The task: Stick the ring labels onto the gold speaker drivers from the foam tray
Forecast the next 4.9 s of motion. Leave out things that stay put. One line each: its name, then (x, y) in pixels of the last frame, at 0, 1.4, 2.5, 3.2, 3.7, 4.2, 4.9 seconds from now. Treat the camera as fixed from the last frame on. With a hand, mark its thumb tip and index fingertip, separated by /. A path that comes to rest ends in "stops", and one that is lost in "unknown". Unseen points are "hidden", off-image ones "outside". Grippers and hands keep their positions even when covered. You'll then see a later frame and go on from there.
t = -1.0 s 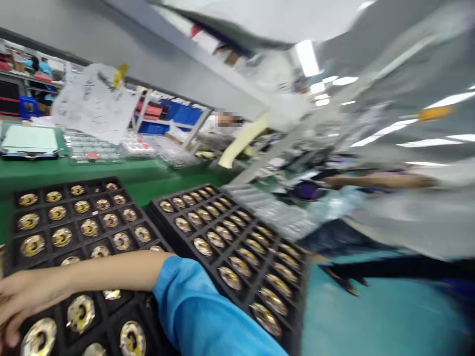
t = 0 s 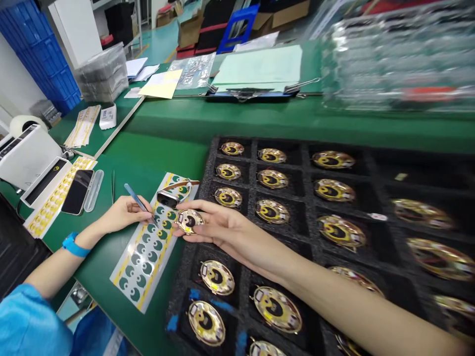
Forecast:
metal tweezers: (137, 199) (140, 203) (143, 195) (147, 200) stops
gold speaker driver: (190, 222) (191, 222) (181, 236) stops
dark ring label: hidden (158, 219) (181, 236) stops
left hand: (157, 216)/(150, 213) (158, 220)/(153, 219) (169, 210)/(159, 207) (170, 214)/(161, 213) stops
right hand: (184, 226)/(175, 209) (186, 226)/(175, 211) (183, 249)/(169, 224) (186, 243)/(167, 224) (185, 243)/(163, 220) (182, 248)/(163, 221) (169, 235)/(161, 220)

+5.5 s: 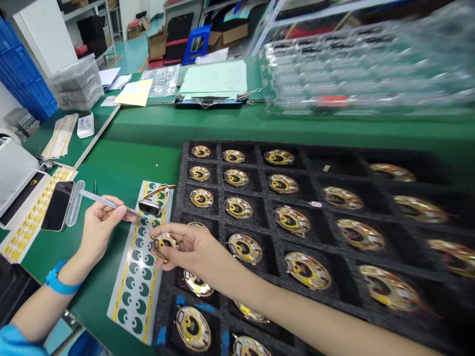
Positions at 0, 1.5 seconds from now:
right hand: (153, 252)/(147, 237) (174, 259)/(148, 239)

